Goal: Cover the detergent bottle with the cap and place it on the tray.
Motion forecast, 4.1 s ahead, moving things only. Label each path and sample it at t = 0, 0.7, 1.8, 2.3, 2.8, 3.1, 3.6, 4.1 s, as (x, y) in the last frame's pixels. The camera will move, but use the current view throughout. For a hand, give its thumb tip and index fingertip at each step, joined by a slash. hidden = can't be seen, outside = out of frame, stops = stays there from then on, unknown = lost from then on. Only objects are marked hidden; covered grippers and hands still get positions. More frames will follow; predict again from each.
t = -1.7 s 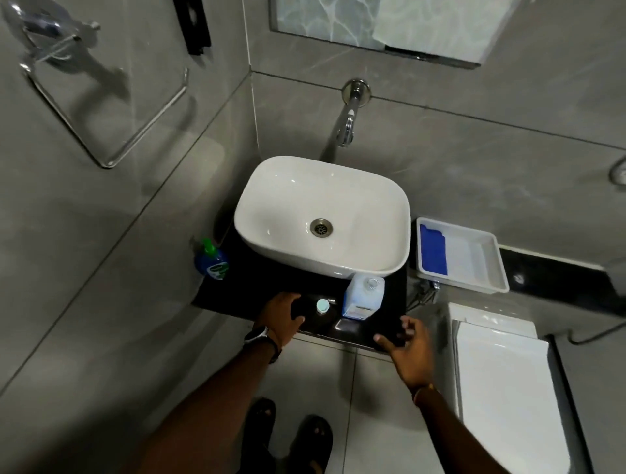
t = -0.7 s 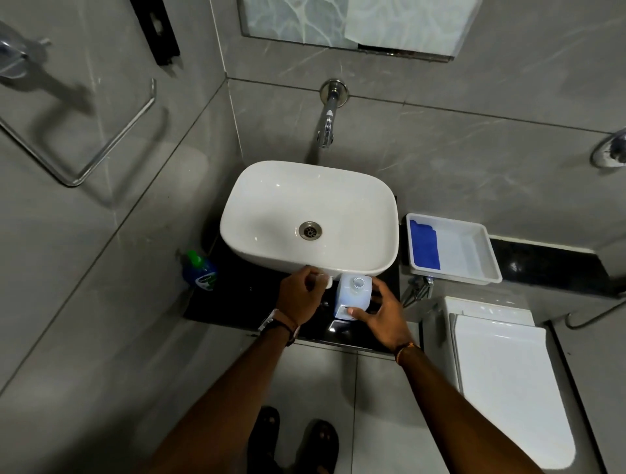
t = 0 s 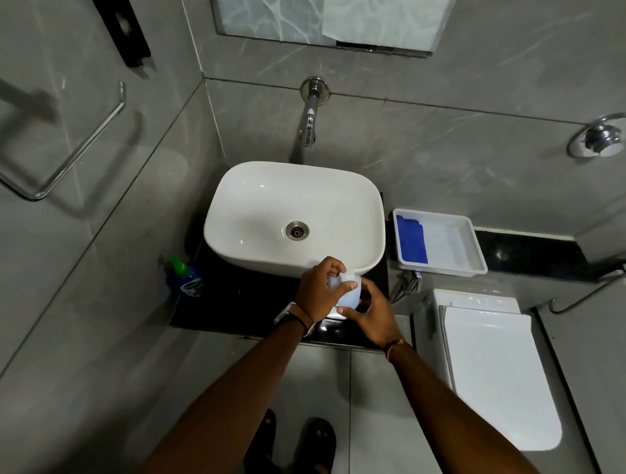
pale blue detergent bottle: (347, 295) (345, 295) (345, 297) (348, 298) (438, 288) (468, 268) (470, 233) (457, 223)
small white bottle cap: (347, 278) (349, 280) (347, 281) (352, 282) (451, 270) (482, 249) (485, 214) (469, 207)
left hand: (354, 285)/(342, 274) (347, 285)/(344, 277) (354, 285)/(351, 274) (354, 290)/(359, 275) (384, 307)/(376, 287) (397, 315)/(383, 285) stops
right hand: (337, 309)/(352, 278) (338, 306)/(352, 277) (338, 310)/(350, 276) (343, 312)/(354, 278) (434, 299)/(451, 273) (465, 275)/(483, 255) (467, 239)/(482, 224) (456, 231)/(468, 217)

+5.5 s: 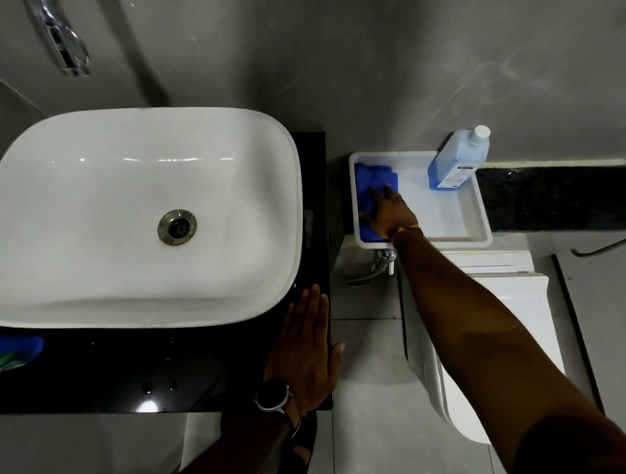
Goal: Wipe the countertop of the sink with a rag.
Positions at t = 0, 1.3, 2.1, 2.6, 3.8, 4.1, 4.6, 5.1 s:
blue rag: (375, 198) (271, 350) (175, 374) (122, 361) (205, 360) (211, 384) (274, 341) (359, 305)
left hand: (341, 343)/(321, 298) (201, 410)/(181, 361) (81, 467)/(63, 403) (35, 464)/(10, 412) (87, 467)/(58, 408) (123, 462)/(101, 399) (209, 458)/(198, 390) (304, 442)/(288, 367)
right hand: (361, 215)/(372, 187) (268, 391)/(269, 359) (193, 418)/(181, 383) (164, 401)/(129, 365) (246, 412)/(218, 363) (263, 443)/(221, 397) (293, 387)/(274, 344) (376, 357)/(361, 310)

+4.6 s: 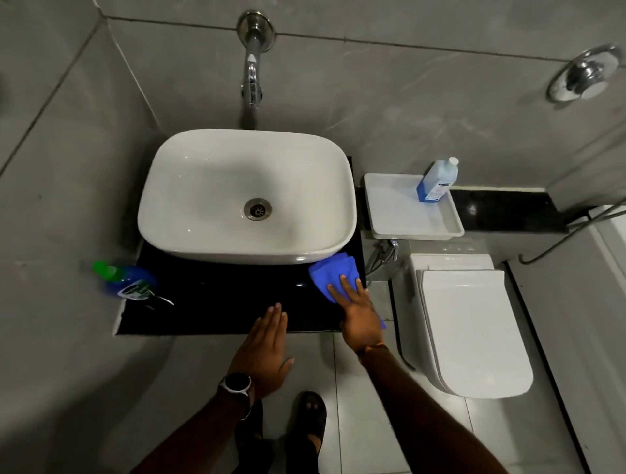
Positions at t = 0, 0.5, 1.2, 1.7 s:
blue rag: (336, 278) (388, 258) (400, 191) (393, 184)
left hand: (291, 361)/(280, 316) (361, 341)/(343, 299) (380, 346)/(351, 302) (384, 352)/(352, 306)
right hand: (346, 313)/(333, 283) (400, 295)/(388, 264) (403, 219)/(400, 192) (389, 205)/(387, 189)

